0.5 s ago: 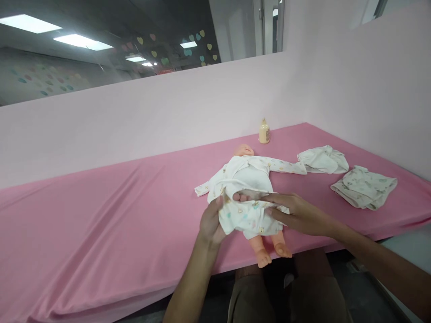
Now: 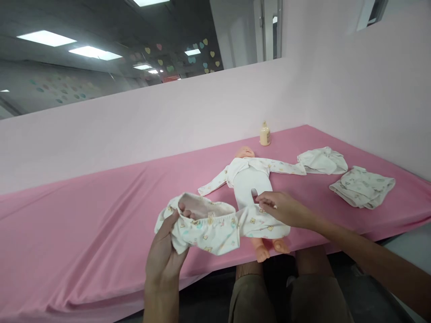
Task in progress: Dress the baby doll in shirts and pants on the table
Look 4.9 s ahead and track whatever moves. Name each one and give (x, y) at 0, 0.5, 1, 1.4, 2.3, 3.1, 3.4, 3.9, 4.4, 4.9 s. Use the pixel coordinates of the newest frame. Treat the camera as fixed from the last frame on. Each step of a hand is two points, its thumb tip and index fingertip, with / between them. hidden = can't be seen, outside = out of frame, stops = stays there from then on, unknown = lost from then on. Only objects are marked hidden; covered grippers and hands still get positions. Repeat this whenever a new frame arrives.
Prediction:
white patterned baby pants: (214, 226) (166, 254) (219, 239) (223, 242) (213, 255) (228, 257) (225, 257) (229, 251) (227, 244) (233, 229)
baby doll in white shirt: (253, 182) (253, 182) (253, 182) (251, 180) (245, 185) stops
left hand: (178, 212)/(175, 205) (102, 236)/(91, 226) (214, 212)/(214, 213) (220, 221)/(220, 215) (203, 237)/(213, 217) (224, 235)/(231, 227) (224, 236)/(230, 224) (223, 239)/(227, 224) (231, 250)/(234, 241) (240, 254)/(228, 237)
right hand: (263, 204)/(257, 207) (259, 213)/(247, 222) (257, 228)/(237, 228) (239, 203)/(230, 189) (232, 219)/(219, 216) (222, 239)/(215, 234) (224, 261)/(217, 258) (237, 243)/(242, 246) unknown

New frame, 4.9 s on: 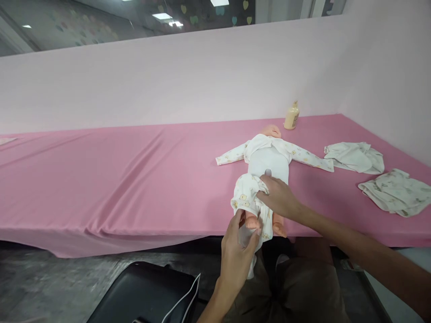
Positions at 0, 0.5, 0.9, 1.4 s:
left hand: (259, 227)/(246, 209) (245, 219)/(239, 203) (241, 214)/(238, 199) (243, 213)/(236, 198)
right hand: (264, 192)/(264, 192) (264, 203)/(275, 199) (275, 177)/(280, 180) (259, 167)/(266, 167)

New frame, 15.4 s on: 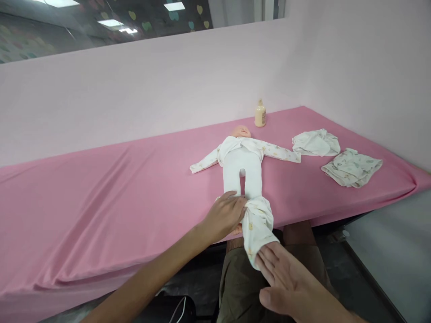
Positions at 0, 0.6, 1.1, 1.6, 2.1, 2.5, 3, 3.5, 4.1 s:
white patterned baby pants: (257, 224) (256, 214) (244, 207) (253, 213) (252, 206) (248, 211) (244, 214) (245, 208) (245, 210)
left hand: (246, 209)/(246, 211) (251, 224)/(253, 207) (242, 224)/(248, 219) (246, 226)/(252, 197) (243, 220)/(255, 190) (238, 217)/(238, 196) (229, 201)/(223, 205) (238, 184)/(236, 191) (240, 182)/(236, 190)

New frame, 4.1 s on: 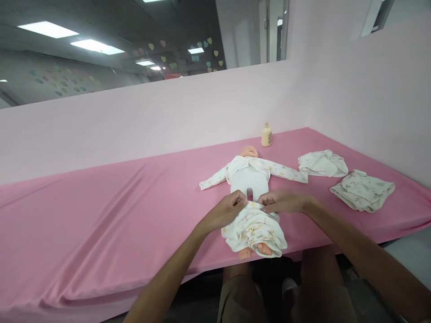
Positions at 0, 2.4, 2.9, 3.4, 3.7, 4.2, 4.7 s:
white patterned baby pants: (254, 230) (264, 223) (261, 225) (260, 216) stops
left hand: (249, 201)/(245, 208) (234, 163)/(237, 165) unknown
right hand: (263, 213)/(262, 215) (261, 186)/(265, 190) (237, 208)/(248, 203) (235, 178)/(239, 181) (238, 174)/(241, 177) (275, 197)/(273, 196) (273, 197)/(276, 201)

